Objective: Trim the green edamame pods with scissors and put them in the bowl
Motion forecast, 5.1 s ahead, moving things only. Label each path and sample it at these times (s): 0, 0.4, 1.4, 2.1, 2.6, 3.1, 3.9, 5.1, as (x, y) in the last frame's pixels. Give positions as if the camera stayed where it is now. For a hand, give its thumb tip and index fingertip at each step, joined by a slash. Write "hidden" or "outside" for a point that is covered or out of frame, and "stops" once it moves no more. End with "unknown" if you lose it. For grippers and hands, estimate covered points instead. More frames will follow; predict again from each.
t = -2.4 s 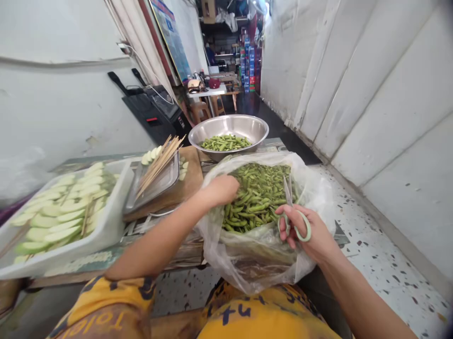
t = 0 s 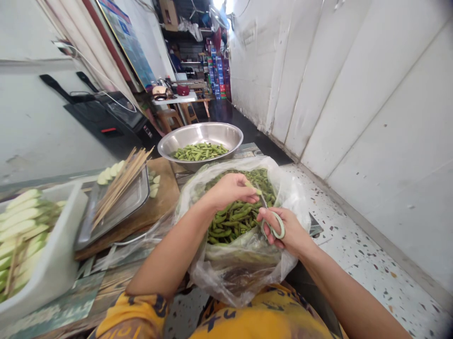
green edamame pod: hidden hidden (252, 195) (247, 183) (257, 191) (256, 193) hidden hidden
green edamame pod: hidden hidden hidden hidden hidden hidden (245, 197) (255, 189)
left hand: (260, 192)/(253, 192) (228, 187)/(232, 193) (253, 198)/(245, 206) (255, 187)/(248, 190) (260, 189)/(251, 189) (261, 193)/(252, 194) (249, 202)/(246, 202) (257, 192)/(253, 193)
right hand: (258, 208)/(258, 222) (260, 206)/(257, 218) (251, 216)/(254, 224) (257, 206)/(253, 218) (257, 208)/(254, 219) (256, 208)/(256, 223) (264, 202)/(259, 214) (256, 209)/(259, 222)

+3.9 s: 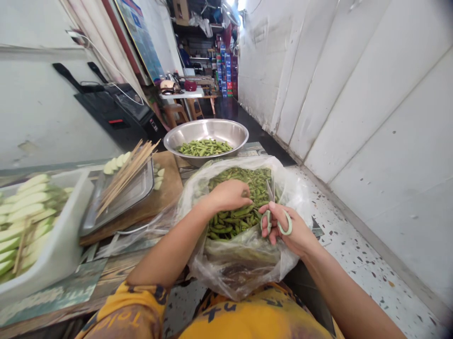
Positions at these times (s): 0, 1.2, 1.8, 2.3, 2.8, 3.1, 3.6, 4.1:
green edamame pod: (247, 195) (258, 188) (253, 184) (260, 184) (257, 188) (189, 126) hidden hidden
left hand: (251, 201)/(248, 200) (260, 191)/(256, 192) (260, 188)/(254, 191) (261, 178)/(250, 181) (262, 183)/(250, 185) (199, 121)/(193, 122) (247, 218)/(242, 213) (254, 194)/(252, 193)
right hand: (267, 202)/(260, 213) (259, 208)/(261, 221) (261, 205)/(258, 216) (261, 206)/(258, 218) (259, 207)/(260, 220) (261, 206)/(258, 217) (264, 206)/(259, 216) (253, 212)/(257, 223)

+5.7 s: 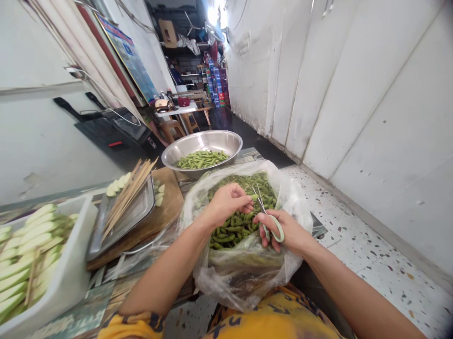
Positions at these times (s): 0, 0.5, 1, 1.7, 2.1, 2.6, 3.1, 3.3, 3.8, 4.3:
green edamame pod: hidden hidden (245, 208) (251, 196) (250, 198) (250, 191) (252, 201) (252, 199) hidden hidden
left hand: (256, 197)/(245, 198) (247, 198)/(250, 193) (252, 212)/(251, 212) (255, 198)/(253, 199) (255, 200)/(253, 201) (247, 188)/(243, 190) (258, 198)/(250, 200) (254, 196)/(248, 198) (247, 199)/(251, 196) (251, 198)/(247, 196)

